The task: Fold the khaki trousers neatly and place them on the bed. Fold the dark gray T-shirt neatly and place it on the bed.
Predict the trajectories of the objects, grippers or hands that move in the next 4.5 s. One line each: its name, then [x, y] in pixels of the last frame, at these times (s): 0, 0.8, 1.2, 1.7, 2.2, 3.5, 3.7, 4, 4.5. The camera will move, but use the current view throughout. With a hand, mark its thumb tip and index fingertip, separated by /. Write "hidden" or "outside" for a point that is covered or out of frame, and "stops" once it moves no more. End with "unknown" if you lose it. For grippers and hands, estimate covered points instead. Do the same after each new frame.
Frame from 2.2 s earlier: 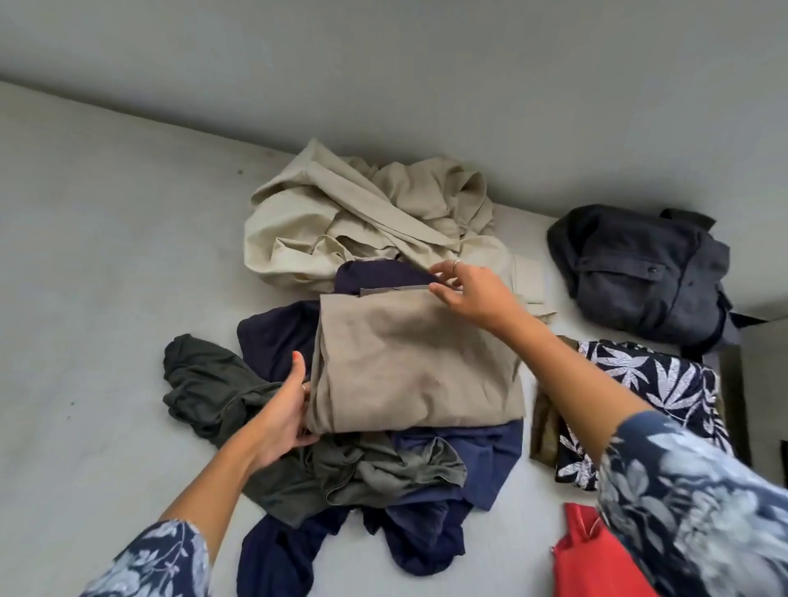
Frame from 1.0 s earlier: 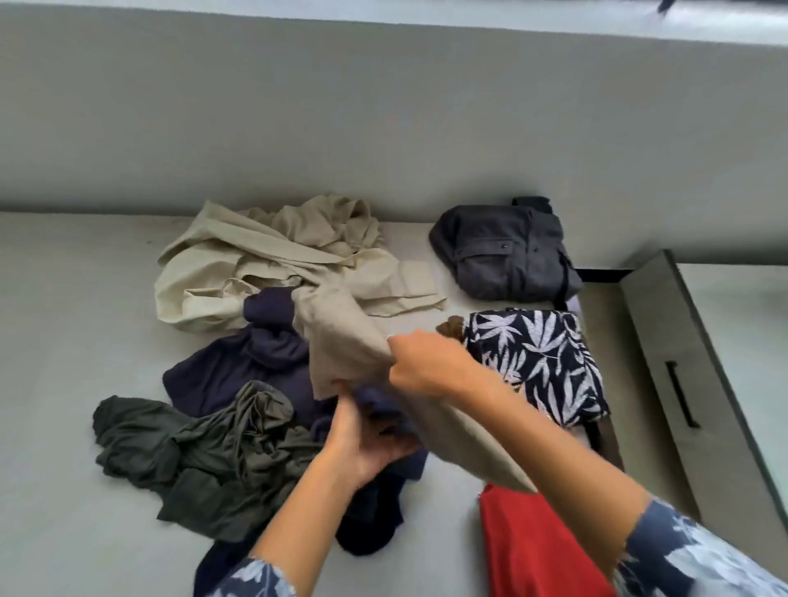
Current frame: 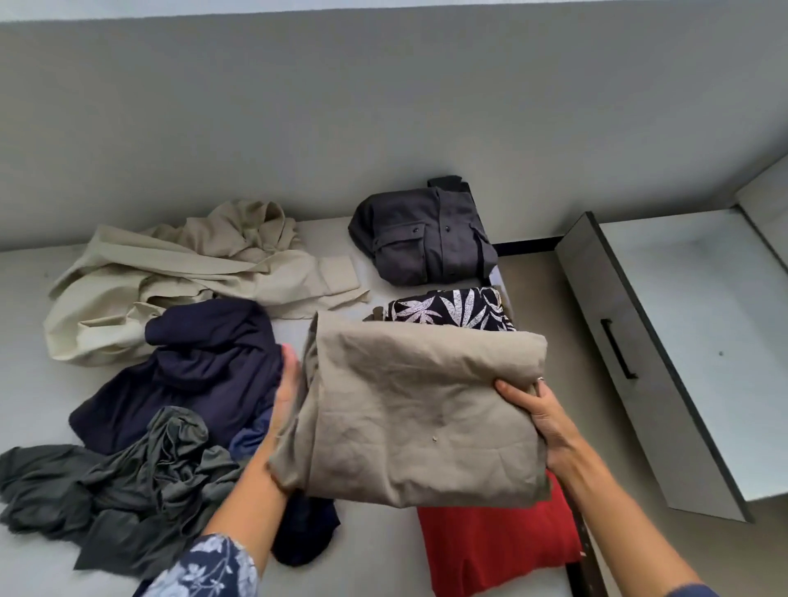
khaki trousers: [419, 412] [444, 355] [438, 340] stops
dark gray T-shirt: [123, 492] [123, 492] [123, 492] [123, 492] [123, 492] [140, 479] [64, 498] outside outside
left hand: [299, 360]/[339, 364] [440, 383]/[432, 333] [442, 378]/[426, 316] [434, 375]/[431, 329] [277, 407]/[264, 382] outside/[40, 576] outside/[9, 571] outside outside
right hand: [496, 392]/[495, 367] [450, 337]/[462, 299] [447, 335]/[461, 302] [447, 338]/[459, 302] [394, 367]/[398, 326] [135, 530]/[127, 513] [69, 496]/[69, 485] outside unknown

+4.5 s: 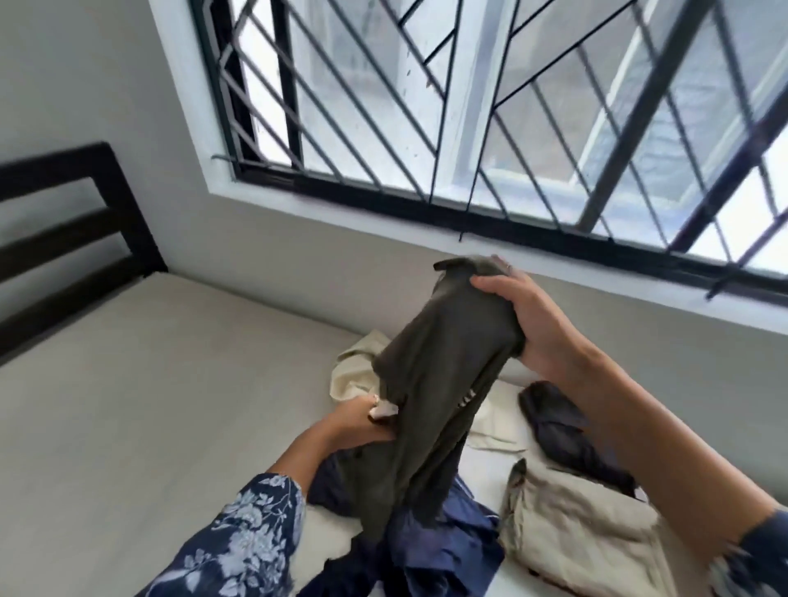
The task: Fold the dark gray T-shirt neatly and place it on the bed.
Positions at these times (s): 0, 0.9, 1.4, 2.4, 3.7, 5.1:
dark gray T-shirt: [431, 388] [542, 434] [484, 397] [556, 409] [552, 413] [570, 330]
left hand: [390, 432]/[393, 423] [459, 190]/[459, 210] [697, 135]/[647, 158] [473, 142]/[470, 170] [645, 146]/[631, 190] outside
right hand: [468, 283]/[465, 271] outside [547, 472]/[508, 437] outside [588, 210]/[571, 205] [615, 348]/[599, 339]

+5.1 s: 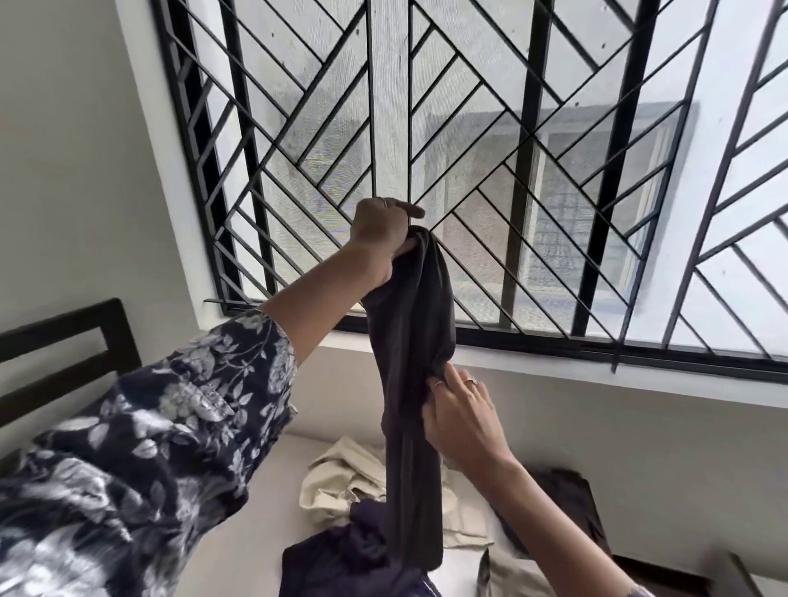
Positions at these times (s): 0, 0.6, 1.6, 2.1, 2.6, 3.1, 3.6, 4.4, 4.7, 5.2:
dark gray T-shirt: [412, 394] [387, 405] [216, 472] [174, 387] [197, 476] [217, 579] [219, 547] [226, 532] [232, 535] [226, 544]
left hand: [391, 225]/[424, 213] [337, 258]/[350, 247] [154, 381]/[159, 381] [129, 322]/[132, 317] [156, 500]/[161, 496] outside outside [209, 559]/[207, 544] [202, 590]/[215, 571] [209, 585]/[218, 590]
right hand: [429, 400]/[431, 398] [445, 355]/[459, 380] [307, 396]/[298, 385] [269, 342]/[264, 333] [286, 482]/[280, 476] outside [225, 594]/[219, 573] [250, 555]/[260, 542] outside outside

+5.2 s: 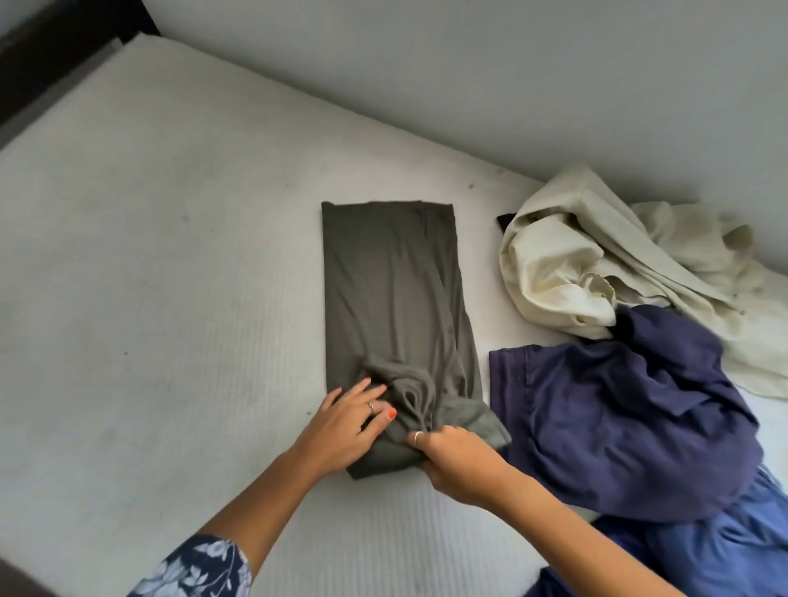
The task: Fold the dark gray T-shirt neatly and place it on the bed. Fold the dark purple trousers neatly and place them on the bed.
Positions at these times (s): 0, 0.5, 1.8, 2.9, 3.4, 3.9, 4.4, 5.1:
dark gray T-shirt: [400, 338] [401, 354] [407, 367] [456, 438] outside outside outside outside
left hand: [396, 411]/[396, 399] [326, 384]/[356, 408] [311, 374]/[339, 393] [441, 410]/[444, 407] outside outside outside outside
right hand: [418, 450]/[403, 437] [403, 343]/[401, 343] [429, 306]/[429, 302] [540, 469]/[503, 436] outside outside outside outside

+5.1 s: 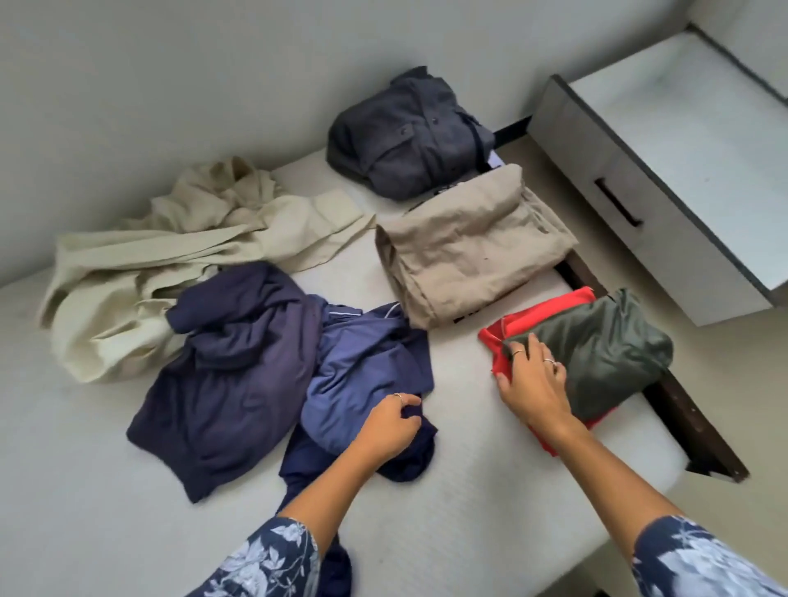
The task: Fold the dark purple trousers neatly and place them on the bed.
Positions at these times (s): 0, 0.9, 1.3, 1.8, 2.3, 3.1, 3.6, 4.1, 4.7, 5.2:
dark purple trousers: [232, 369] [226, 369] [48, 414] hidden hidden hidden hidden hidden hidden hidden
left hand: [414, 416]/[419, 395] [231, 453]/[245, 441] [94, 552]/[100, 507] unknown
right hand: [501, 372]/[516, 341] [285, 347]/[285, 344] [41, 352]/outside unknown

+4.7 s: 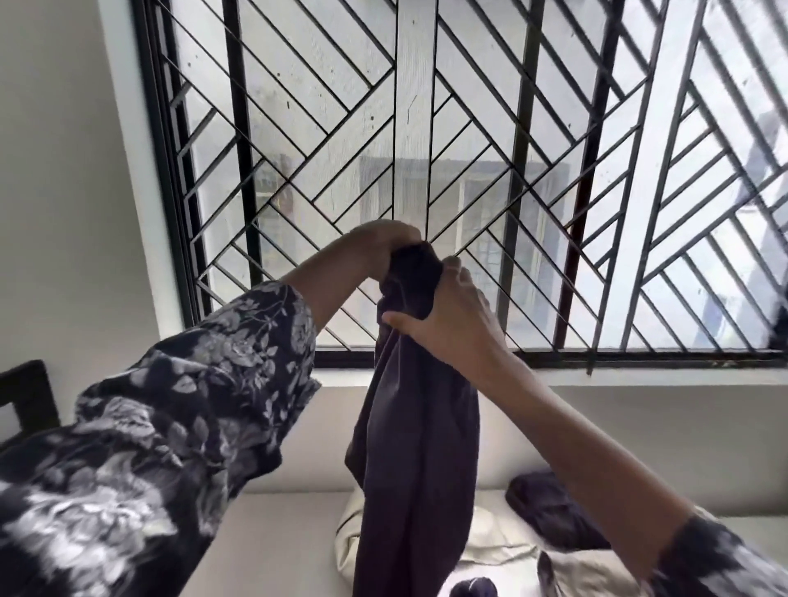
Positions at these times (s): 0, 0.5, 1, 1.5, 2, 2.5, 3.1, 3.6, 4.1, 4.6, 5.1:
dark purple trousers: [416, 443] [433, 352] [382, 356] [318, 369] [298, 380] [266, 437] [218, 300] [259, 531] outside stops
left hand: [412, 267]/[415, 276] [359, 171]/[318, 166] [372, 138]/[382, 153] [308, 133]/[321, 153] [193, 154]/[213, 164] [204, 282]/[198, 280] [166, 193]/[157, 181] [215, 522]/[211, 520] outside outside outside
right hand: [389, 310]/[440, 265] [457, 168]/[449, 146] [455, 172]/[439, 174] [413, 219]/[392, 206] [339, 187]/[316, 193] [274, 280]/[289, 287] [246, 206]/[254, 202] [308, 505]/[308, 495] outside outside outside

